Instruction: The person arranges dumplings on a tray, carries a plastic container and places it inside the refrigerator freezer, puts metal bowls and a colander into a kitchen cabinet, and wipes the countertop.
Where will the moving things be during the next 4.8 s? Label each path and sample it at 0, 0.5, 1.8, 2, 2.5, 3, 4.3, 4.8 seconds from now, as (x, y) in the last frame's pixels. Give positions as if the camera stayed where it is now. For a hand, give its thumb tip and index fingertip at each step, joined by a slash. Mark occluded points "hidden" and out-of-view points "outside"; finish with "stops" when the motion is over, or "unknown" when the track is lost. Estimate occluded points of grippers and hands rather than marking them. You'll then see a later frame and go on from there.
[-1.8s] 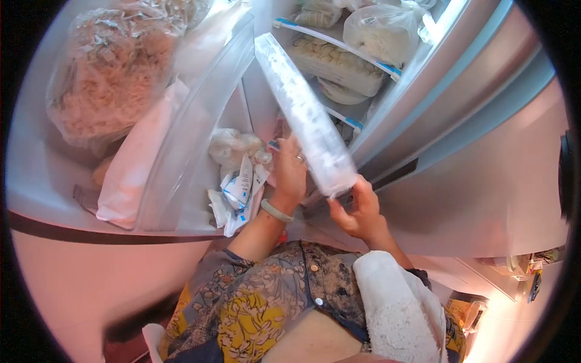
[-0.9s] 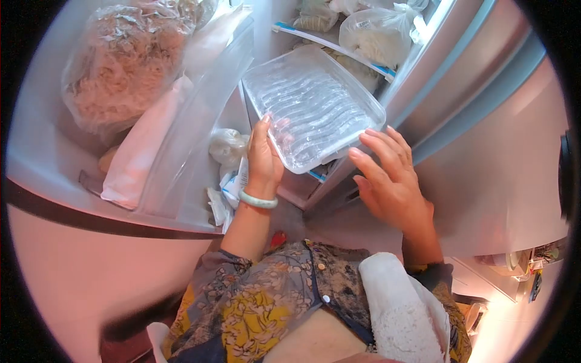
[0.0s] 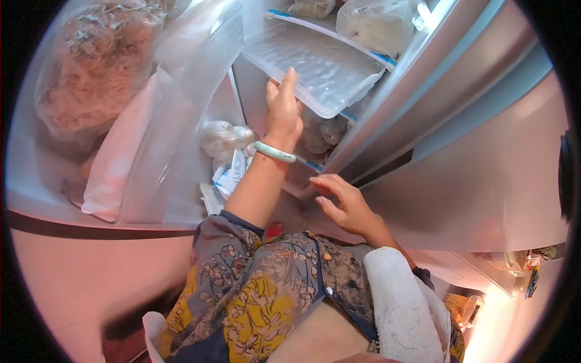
clear plastic tray container: (313, 65) (310, 62) (312, 63) (313, 62) (319, 54) (320, 53) (325, 55) (325, 55)
left hand: (288, 72)/(291, 75) (285, 55)/(291, 56) (284, 63)/(287, 61) (293, 67)/(291, 63) (312, 58)/(311, 52) (325, 47)/(325, 59) (314, 154)/(304, 137) (283, 212)/(282, 200)
right hand: (323, 198)/(317, 179) (352, 95)/(353, 92) (365, 82)/(356, 74) (364, 82)/(353, 74) (366, 80)/(355, 74) (359, 86)/(349, 85) (334, 109)/(325, 108) (360, 73)/(336, 82)

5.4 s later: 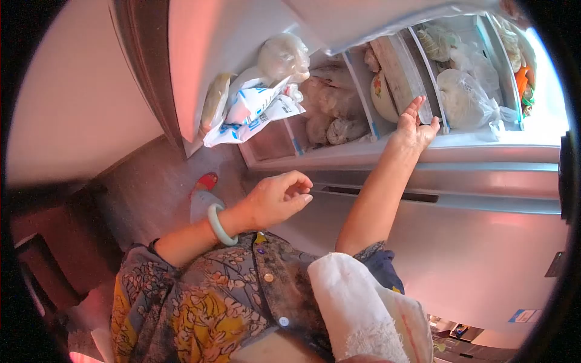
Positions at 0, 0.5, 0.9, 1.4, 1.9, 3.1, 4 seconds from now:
freezer door with shelves: (218, 50) (218, 50) (218, 50) (228, 8) outside hidden hidden
left hand: (308, 198)/(307, 187) (271, 196)/(274, 184) (88, 159)/(86, 134) (135, 90)/(147, 77) (203, 210)/(191, 189) (320, 328)/(324, 325) outside
right hand: (438, 117)/(416, 108) (441, 116)/(416, 110) (395, 111)/(387, 105) (332, 177)/(328, 176) (294, 232)/(288, 230) (280, 356)/(278, 354) outside

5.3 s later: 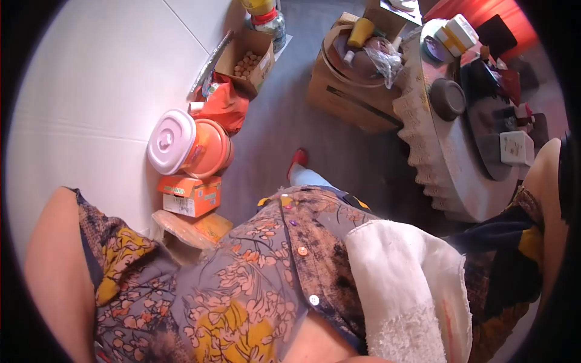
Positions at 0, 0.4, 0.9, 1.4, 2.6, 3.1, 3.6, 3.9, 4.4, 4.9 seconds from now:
left hand: outside (310, 94)/(336, 72) outside unknown

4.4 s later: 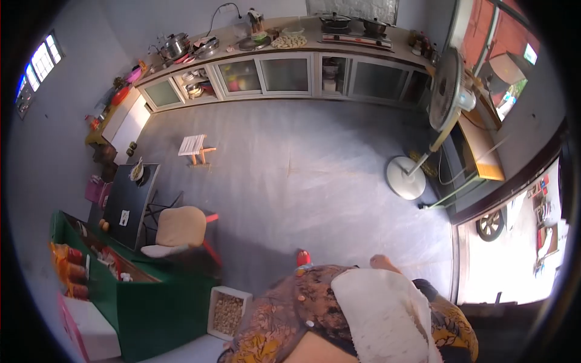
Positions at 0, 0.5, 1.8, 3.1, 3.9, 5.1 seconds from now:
light green plastic colander: (293, 30) (293, 30) (293, 30) (293, 30) (289, 30) (228, 36)
left hand: (235, 328)/(234, 328) (244, 148)/(239, 146) (239, 68)/(236, 68) (230, 85)/(225, 88) (236, 76)/(231, 81) (197, 51)/(199, 56)
right hand: (371, 261)/(371, 261) (367, 208)/(367, 212) (299, 47)/(299, 49) (297, 30)/(299, 33) (298, 33)/(299, 33) (234, 35)/(235, 35)

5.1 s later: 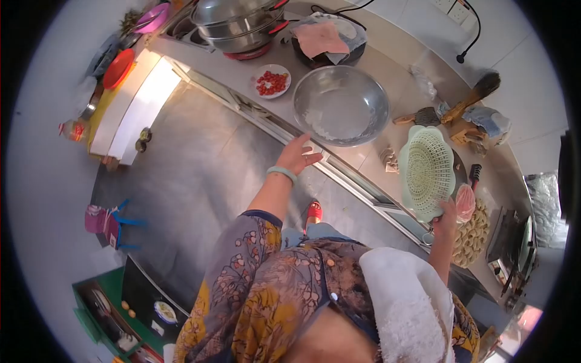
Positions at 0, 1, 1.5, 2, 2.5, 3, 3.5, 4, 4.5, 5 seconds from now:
light green plastic colander: (428, 172) (408, 193) (384, 123) (343, 110) (342, 108) (339, 107) (339, 107) (346, 112) (348, 139) (262, 109)
large steel bowl with flour residue: (340, 104) (328, 98) (194, 109) (190, 116) (195, 113) (170, 89) (165, 116) (202, 118) (204, 121) (196, 123)
smaller steel bowl: (334, 116) (334, 116) (334, 116) (334, 116) (337, 109) (333, 109) (333, 109) (342, 115) (339, 141) (260, 116)
left hand: (308, 135)/(306, 138) (292, 122)/(301, 121) (174, 156)/(179, 145) (171, 160)/(178, 153) (175, 155)/(180, 148) (156, 141)/(157, 132) (149, 153)/(155, 146) (177, 149)/(185, 146) (179, 150)/(188, 149) (176, 148)/(184, 145)
right hand: (442, 202)/(442, 191) (408, 228)/(410, 222) (393, 154)/(393, 152) (368, 137)/(385, 135) (352, 133)/(353, 142) (319, 172)/(318, 176) (324, 148)/(326, 156) (344, 142)/(348, 145) (348, 177)/(351, 177) (277, 146)/(284, 145)

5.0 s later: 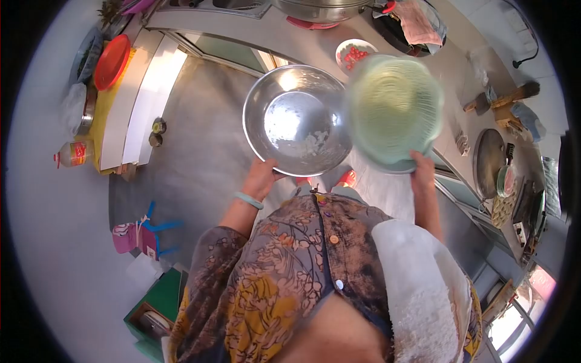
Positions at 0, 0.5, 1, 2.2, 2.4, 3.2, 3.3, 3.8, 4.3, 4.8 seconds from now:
light green plastic colander: (394, 109) (296, 119) (341, 140) (311, 160) (288, 163) (289, 184) (293, 183) (317, 141) (331, 126) (340, 118)
large steel bowl with flour residue: (298, 120) (297, 121) (337, 138) (315, 164) (296, 165) (289, 183) (293, 180) (317, 142) (331, 127) (339, 120)
smaller steel bowl: (392, 116) (298, 123) (341, 142) (311, 163) (289, 165) (288, 184) (292, 181) (316, 141) (330, 126) (339, 119)
left hand: (279, 159)/(282, 150) (270, 159)/(274, 150) (297, 168)/(303, 157) (234, 100)/(239, 98) (220, 111)/(227, 108) (232, 103)/(235, 101) (243, 116)/(245, 113) (263, 124)/(273, 124) (321, 91)/(330, 83) (330, 80)/(338, 74)
right hand: (413, 151)/(410, 145) (366, 138)/(378, 129) (361, 181)/(359, 169) (299, 205)/(307, 199) (280, 207)/(286, 200) (263, 200)/(267, 197) (268, 198)/(274, 196) (300, 152)/(303, 154) (316, 137)/(321, 140) (329, 132)/(332, 133)

